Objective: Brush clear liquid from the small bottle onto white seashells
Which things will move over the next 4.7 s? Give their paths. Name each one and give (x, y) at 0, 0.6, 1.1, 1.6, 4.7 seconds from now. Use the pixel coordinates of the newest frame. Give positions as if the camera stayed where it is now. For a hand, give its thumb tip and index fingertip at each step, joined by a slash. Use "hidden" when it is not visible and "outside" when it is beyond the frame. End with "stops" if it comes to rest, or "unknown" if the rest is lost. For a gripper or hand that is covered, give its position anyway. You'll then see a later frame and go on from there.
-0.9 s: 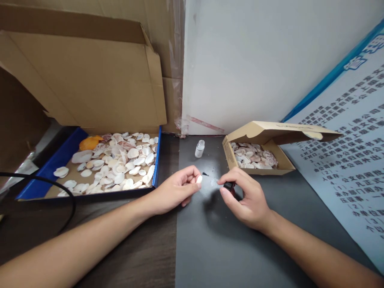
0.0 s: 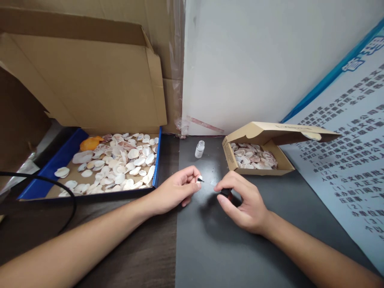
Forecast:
small white seashell: (199, 179) (199, 180) (199, 180) (205, 189) (207, 198)
black bottle cap with applicator brush: (219, 189) (220, 188) (219, 187) (216, 178) (208, 179)
left hand: (207, 183)/(198, 184) (208, 183)/(198, 184) (207, 183)/(198, 183) (209, 197)/(202, 194) (212, 209)/(207, 202)
right hand: (221, 192)/(218, 192) (221, 193)/(218, 192) (222, 193)/(219, 191) (218, 189)/(213, 182) unknown

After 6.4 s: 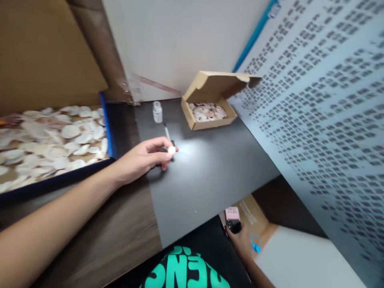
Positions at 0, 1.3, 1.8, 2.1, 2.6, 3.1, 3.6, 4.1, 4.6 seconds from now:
small white seashell: (172, 150) (173, 152) (172, 153) (171, 152) (166, 149) (151, 140) (153, 141) (152, 142) (154, 145)
black bottle cap with applicator brush: (170, 139) (170, 139) (170, 139) (170, 139) (169, 139) (174, 129) (175, 138) stops
left hand: (175, 157)/(172, 155) (176, 157)/(172, 157) (175, 159)/(172, 157) (175, 159)/(173, 157) (170, 154)/(167, 153) (158, 142)/(152, 144) (158, 142)/(153, 145) (157, 146)/(153, 147) (158, 149)/(154, 148)

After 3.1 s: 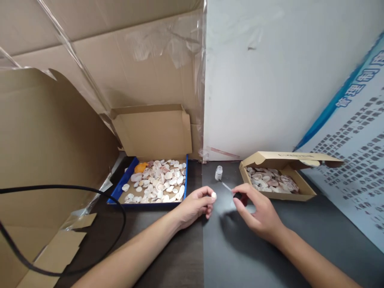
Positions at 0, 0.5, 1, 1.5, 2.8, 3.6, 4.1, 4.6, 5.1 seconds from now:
black bottle cap with applicator brush: (233, 192) (233, 201) stops
right hand: (237, 198)/(233, 195) (235, 206)/(230, 203) (234, 205)/(229, 202) (237, 202)/(229, 200) stops

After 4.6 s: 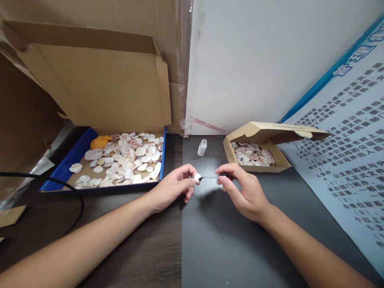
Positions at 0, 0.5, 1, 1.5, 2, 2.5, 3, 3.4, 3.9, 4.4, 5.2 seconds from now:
right hand: (220, 178)/(216, 175) (220, 179)/(215, 178) (219, 176)/(217, 177) (215, 183)/(215, 180) (217, 181)/(213, 181) (219, 180)/(216, 181) (214, 186)/(215, 183) (215, 187)/(216, 184) (214, 186)/(217, 182) (217, 182)/(215, 179) (217, 180)/(214, 178)

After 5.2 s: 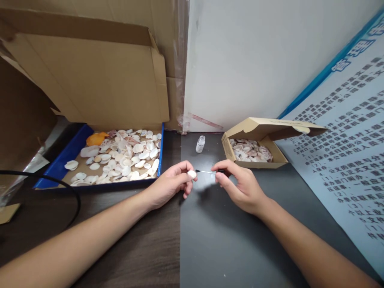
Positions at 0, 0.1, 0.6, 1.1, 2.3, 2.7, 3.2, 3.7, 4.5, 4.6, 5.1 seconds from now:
black bottle cap with applicator brush: (215, 172) (214, 176) (213, 175) (213, 172) (210, 179) (216, 176) (219, 176) (219, 177) (218, 180) (217, 181) (218, 178)
left hand: (197, 179)/(193, 177) (197, 178)/(192, 176) (197, 173)/(192, 175) (196, 172)/(191, 176) (197, 175)/(191, 175) (203, 176)/(196, 178) (203, 177)/(196, 180) stops
right hand: (215, 176)/(212, 174) (215, 177)/(209, 176) (210, 176)/(211, 177) (212, 176)/(211, 176) (209, 184)/(205, 184) (215, 183)/(215, 178) (218, 178)/(216, 177) (220, 181)/(217, 178) (218, 182)/(214, 182) stops

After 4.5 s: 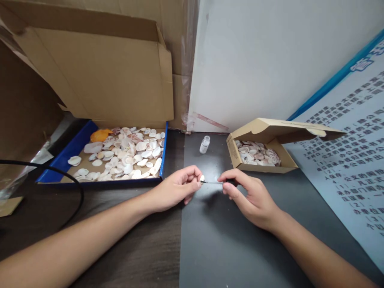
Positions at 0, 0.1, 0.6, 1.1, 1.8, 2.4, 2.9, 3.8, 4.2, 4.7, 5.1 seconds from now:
right hand: (223, 184)/(219, 184) (222, 185)/(218, 185) (224, 186)/(218, 186) (226, 190)/(218, 190) (228, 186)/(221, 186) (227, 188)/(220, 189) (228, 185)/(222, 186) (228, 186)/(222, 186) (227, 192)/(220, 192) (227, 188)/(222, 187) (226, 192)/(221, 192)

